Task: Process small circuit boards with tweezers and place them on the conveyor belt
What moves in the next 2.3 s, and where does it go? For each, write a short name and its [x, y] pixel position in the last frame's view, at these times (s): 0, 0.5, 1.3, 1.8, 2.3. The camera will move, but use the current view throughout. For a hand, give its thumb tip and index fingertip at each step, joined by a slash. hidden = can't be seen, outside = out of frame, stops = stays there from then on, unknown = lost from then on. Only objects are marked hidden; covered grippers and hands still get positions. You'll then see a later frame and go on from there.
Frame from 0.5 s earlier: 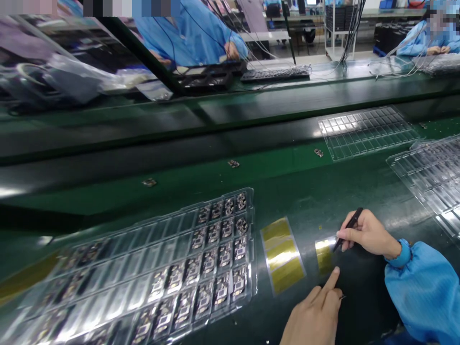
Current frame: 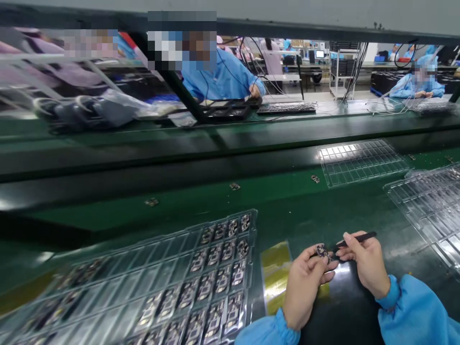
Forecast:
black tweezers: [354, 240] [348, 243] [348, 244] [348, 253] [349, 250]
right hand: [345, 234]/[347, 240] [337, 239]/[339, 244] [337, 240]/[338, 247] [334, 253]/[333, 256] [336, 248]/[334, 251]

